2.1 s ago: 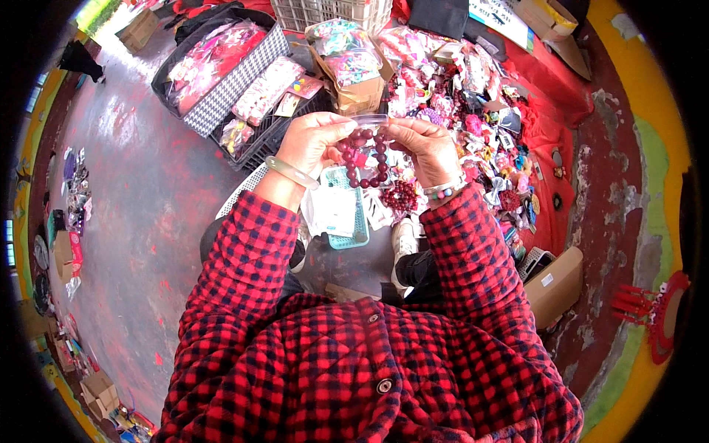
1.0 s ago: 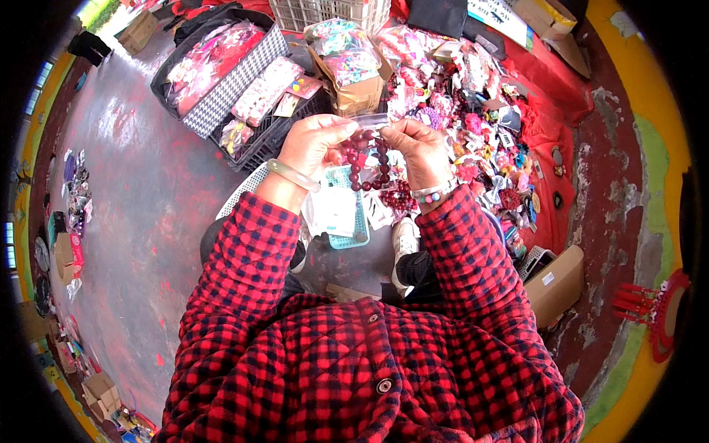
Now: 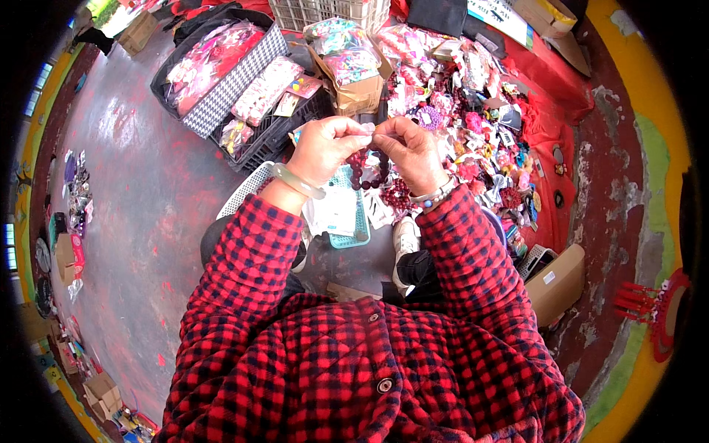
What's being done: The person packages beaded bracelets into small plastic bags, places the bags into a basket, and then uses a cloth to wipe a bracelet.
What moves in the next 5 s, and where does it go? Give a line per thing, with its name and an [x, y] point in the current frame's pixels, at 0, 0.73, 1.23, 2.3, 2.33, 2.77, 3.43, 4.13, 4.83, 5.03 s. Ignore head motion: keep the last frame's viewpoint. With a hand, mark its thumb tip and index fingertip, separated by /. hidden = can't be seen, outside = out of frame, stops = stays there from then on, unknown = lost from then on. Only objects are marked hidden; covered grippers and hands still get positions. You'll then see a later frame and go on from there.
dark red bead bracelet in clear zip bag: [369, 158] [366, 161] [370, 173] [370, 151] [373, 148] [374, 149] [366, 143] [354, 142] [353, 146] [342, 153]
left hand: [365, 138]/[366, 139] [356, 132]/[359, 134] [360, 137]/[364, 138] [360, 127]/[365, 129] [363, 131]/[367, 132] [363, 153]/[367, 147] [357, 146]/[368, 133] [341, 165]/[348, 143] [336, 160]/[324, 155] [331, 166]/[334, 159]
right hand: [376, 140]/[378, 138] [377, 137]/[375, 134] [378, 139]/[376, 139] [396, 119]/[386, 120] [401, 117]/[390, 117] [397, 119]/[390, 119] [394, 120]/[388, 116] [398, 105]/[389, 102] [385, 106]/[378, 103] [365, 119]/[361, 115]

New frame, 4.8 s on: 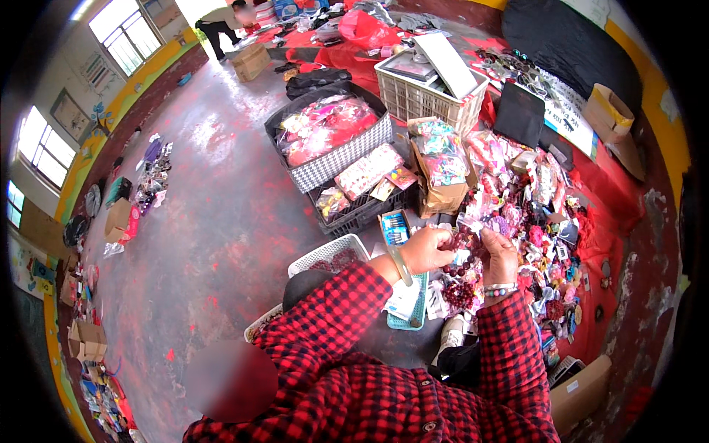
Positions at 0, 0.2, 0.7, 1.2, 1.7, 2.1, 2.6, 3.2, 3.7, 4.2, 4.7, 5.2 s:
left hand: [451, 256]/[445, 251] [447, 259]/[449, 255] [462, 250]/[466, 245] [468, 242]/[467, 240] [467, 232]/[469, 229] [464, 234]/[466, 234] [466, 242]/[468, 240] [466, 246]/[464, 245] [464, 236]/[464, 236] [465, 245]/[467, 243] [465, 244]/[466, 243] [461, 240]/[463, 238]
right hand: [485, 231]/[481, 228] [474, 237]/[471, 233] [491, 232]/[486, 230] [489, 234]/[482, 233] [483, 238]/[478, 235] [478, 243]/[474, 238] [478, 246]/[477, 243] [472, 250]/[473, 249] [479, 242]/[476, 240] [476, 245]/[475, 246] [482, 242]/[478, 245] [482, 241]/[477, 241]

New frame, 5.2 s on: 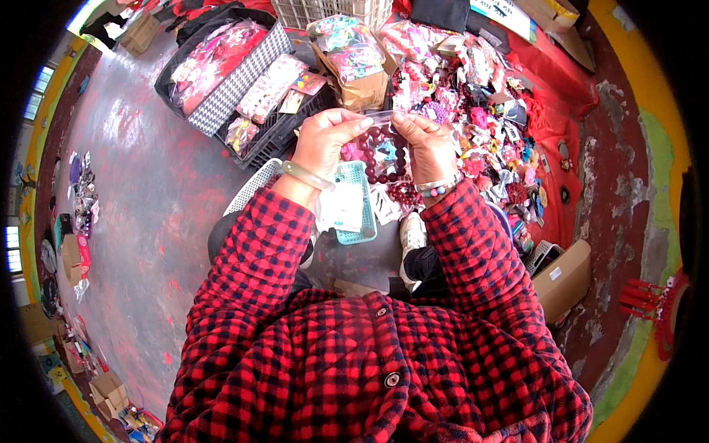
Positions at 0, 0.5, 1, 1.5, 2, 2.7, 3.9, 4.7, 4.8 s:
dark red bead bracelet in clear zip bag: [383, 150] [389, 150] [386, 157] [392, 154] [386, 148] [387, 159] [375, 165] [386, 138] [384, 137]
left hand: [363, 122]/[366, 120] [368, 126]/[374, 122] [370, 131]/[374, 129] [366, 124]/[377, 115] [362, 119]/[371, 119] [373, 137]/[377, 138] [372, 138]/[374, 140] [383, 133]/[387, 123] [382, 134]/[387, 123]
right hand: [397, 117]/[390, 119] [400, 117]/[395, 118] [383, 125]/[383, 125] [400, 115]/[399, 123] [401, 116]/[397, 113] [391, 131]/[391, 130] [385, 134]/[385, 136] [412, 107]/[406, 107] [410, 105]/[403, 105]

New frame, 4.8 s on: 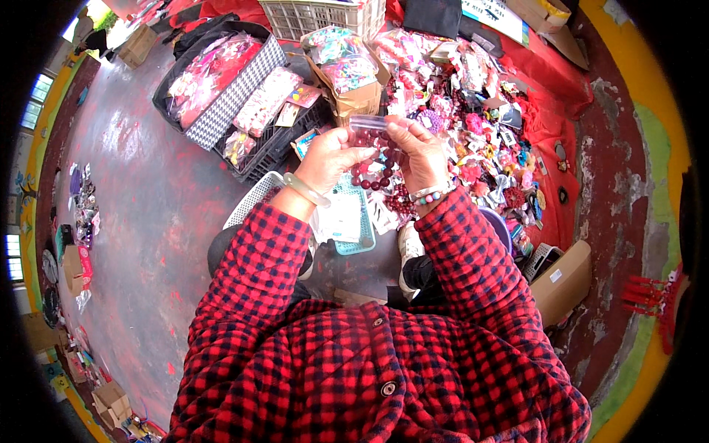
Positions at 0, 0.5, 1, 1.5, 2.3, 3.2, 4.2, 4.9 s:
dark red bead bracelet in clear zip bag: [371, 155] [371, 167] [368, 172] [364, 172] [361, 172] [359, 178] [360, 155] [356, 167]
left hand: [370, 153]/[374, 141] [370, 153]/[375, 145] [359, 138]/[361, 143] [350, 134]/[350, 140] [353, 141]/[358, 141] [352, 147]/[354, 148] [344, 155]/[350, 141] [353, 149]/[354, 147]
right hand: [395, 123]/[389, 123] [387, 136]/[381, 135] [372, 146]/[373, 149] [376, 146]/[373, 143] [378, 131]/[373, 129] [367, 149]/[364, 150] [378, 157]/[373, 141] [369, 150]/[369, 145]

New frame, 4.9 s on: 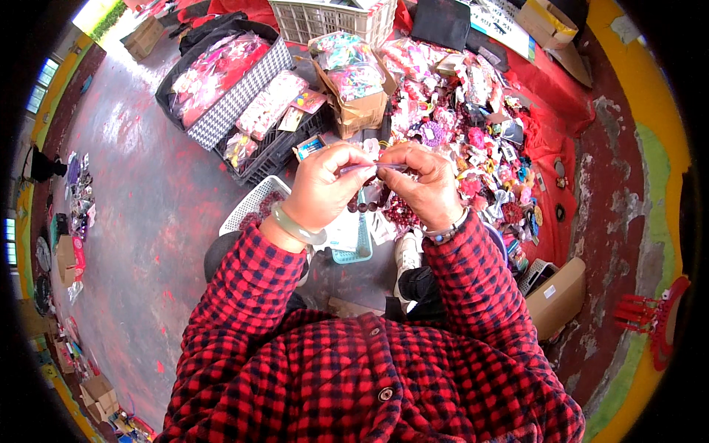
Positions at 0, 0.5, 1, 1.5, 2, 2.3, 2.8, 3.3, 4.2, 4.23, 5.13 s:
dark red bead bracelet in clear zip bag: [369, 188] [368, 196] [365, 192] [367, 197] [375, 204] [369, 195] [374, 188] [365, 202] [359, 194] [359, 195] [364, 152]
left hand: [366, 169]/[368, 167] [366, 170]/[364, 169] [364, 165]/[367, 165] [365, 168]/[370, 164] [374, 171]/[380, 168] [364, 155]/[372, 158] [365, 158]/[371, 158] [362, 169]/[366, 170] [347, 157]/[357, 164] [347, 156]/[358, 163] [359, 163]/[363, 156]
right hand: [383, 172]/[383, 167] [375, 175]/[377, 169] [377, 167]/[377, 166] [377, 168]/[377, 171] [385, 170]/[388, 179] [403, 145]/[386, 158] [386, 157]/[381, 156] [375, 167]/[375, 176] [378, 161]/[370, 163] [379, 160]/[371, 163] [386, 159]/[372, 157]

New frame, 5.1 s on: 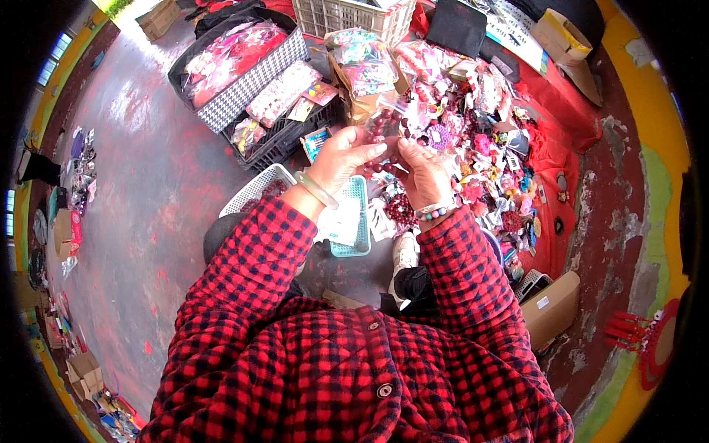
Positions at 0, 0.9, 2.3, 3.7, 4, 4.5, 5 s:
dark red bead bracelet in clear zip bag: [382, 135] [349, 179] [297, 184] outside [282, 435] [265, 425] [307, 435]
white perforated plastic basket: [260, 195] [260, 195] [238, 205] [314, 400] [296, 405] [275, 434] [275, 434]
dark red bead bracelet in clear zip bag: hidden hidden [228, 221] [287, 437] [272, 438] [258, 427] [307, 441]
left hand: [378, 144]/[381, 139] [158, 179]/[171, 169] [231, 230]/[236, 228] outside/[299, 439] outside outside/[209, 436] [276, 372]/[284, 352]
right hand: [404, 143]/[390, 141] [360, 176]/[358, 172] [301, 171]/[302, 165] outside [283, 442]/[282, 423] [274, 437]/[267, 417] outside/[313, 435]

